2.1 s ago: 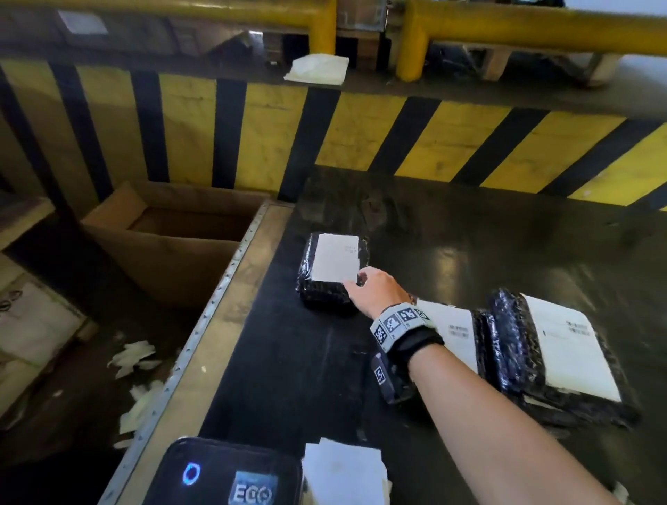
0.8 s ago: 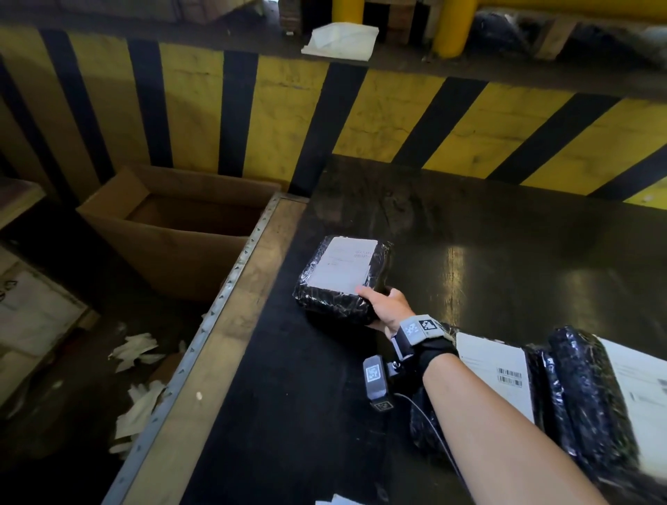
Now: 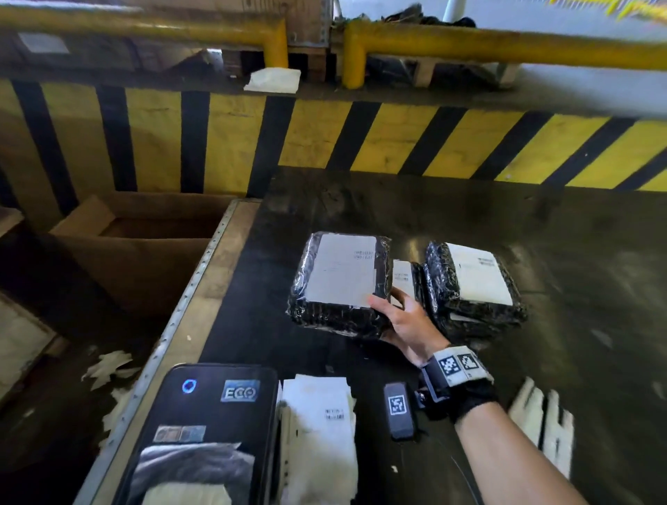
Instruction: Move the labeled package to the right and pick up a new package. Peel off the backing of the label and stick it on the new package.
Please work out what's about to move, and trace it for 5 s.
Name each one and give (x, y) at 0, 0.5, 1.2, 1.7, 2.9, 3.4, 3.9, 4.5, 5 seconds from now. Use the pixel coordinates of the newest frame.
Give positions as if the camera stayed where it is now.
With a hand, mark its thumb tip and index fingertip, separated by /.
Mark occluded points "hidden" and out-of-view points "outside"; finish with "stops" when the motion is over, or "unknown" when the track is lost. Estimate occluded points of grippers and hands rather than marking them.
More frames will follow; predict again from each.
white barcode shipping label: (319, 437) (319, 437) (319, 437) (319, 437) (325, 417) (334, 412) (396, 385) (420, 388) (421, 394)

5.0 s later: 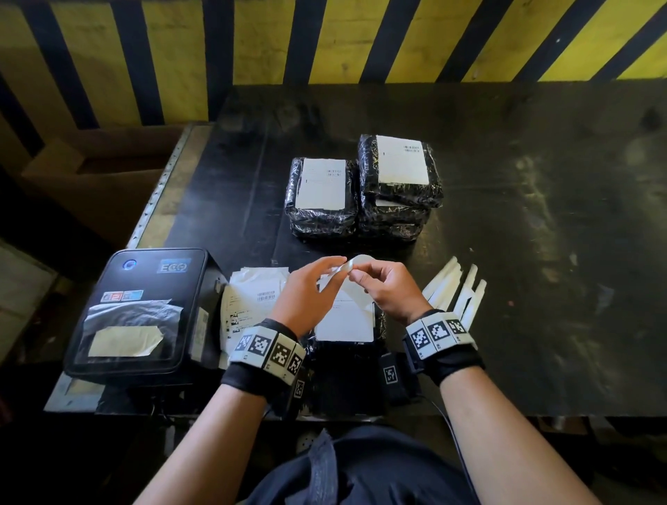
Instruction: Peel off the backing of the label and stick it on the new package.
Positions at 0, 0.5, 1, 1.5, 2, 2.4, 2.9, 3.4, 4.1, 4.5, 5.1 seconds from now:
white barcode shipping label: (347, 271) (351, 292) (365, 299) (378, 260) (382, 265) (356, 222) (346, 237) (370, 241) (357, 259) (355, 288) (349, 302)
white label backing paper: hidden hidden hidden (375, 280) (436, 287) (479, 288) (442, 299) hidden hidden hidden (454, 293)
left hand: (344, 271)/(346, 259) (351, 270)/(350, 274) (359, 272)/(361, 273) (342, 247)/(345, 258) (348, 228)/(350, 241) (314, 195)/(318, 205) (315, 220)/(319, 227) (353, 255)/(360, 258) (341, 286)/(313, 251) (320, 294)/(324, 276) (325, 312)/(316, 278)
right hand: (353, 272)/(346, 274) (353, 273)/(348, 274) (363, 274)/(357, 273) (394, 272)/(389, 276) (470, 299)/(479, 314) (505, 292)/(499, 311) (456, 281)/(461, 285) (391, 215)/(387, 228) (375, 226)/(374, 229) (373, 250)/(374, 249) (362, 269)/(369, 247)

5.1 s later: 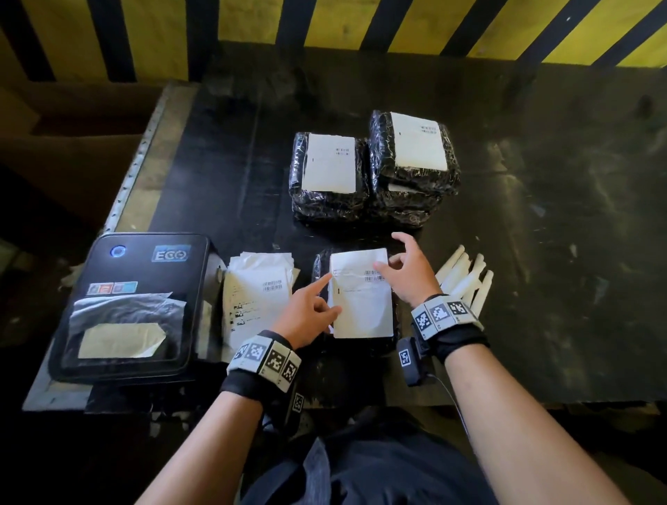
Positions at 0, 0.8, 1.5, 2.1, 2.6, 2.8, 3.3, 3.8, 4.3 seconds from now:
left hand: (341, 306)/(329, 269) (335, 299)/(331, 271) (336, 297)/(333, 271) (337, 299)/(333, 271) (338, 304)/(337, 280) stops
right hand: (378, 260)/(386, 237) (372, 265)/(370, 264) (372, 266)/(371, 259) (390, 278)/(392, 291) (385, 314)/(385, 320) (385, 314)/(384, 317) (379, 314)/(383, 329) stops

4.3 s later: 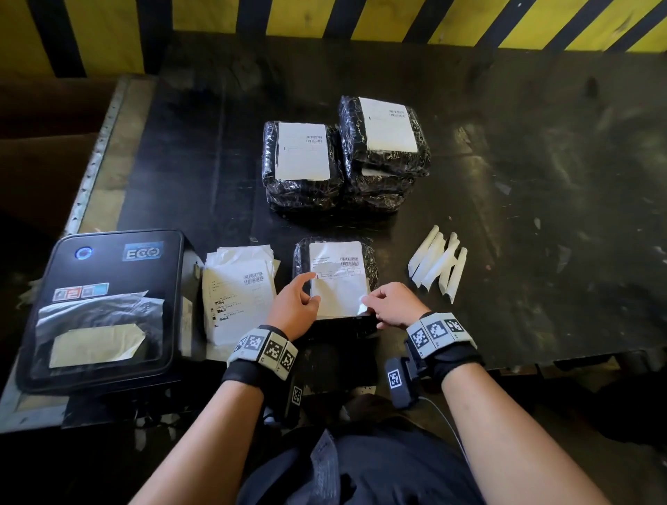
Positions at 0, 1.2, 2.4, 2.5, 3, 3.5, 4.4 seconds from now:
white barcode shipping label: (340, 279) (337, 278) (330, 270) (327, 268) (339, 275) (342, 281) (345, 282)
right hand: (363, 296)/(366, 310) (349, 285)/(352, 300) (339, 273)/(346, 282) (336, 267)/(342, 274) (357, 277)/(367, 298) (371, 289)/(386, 307) (374, 303)/(376, 314)

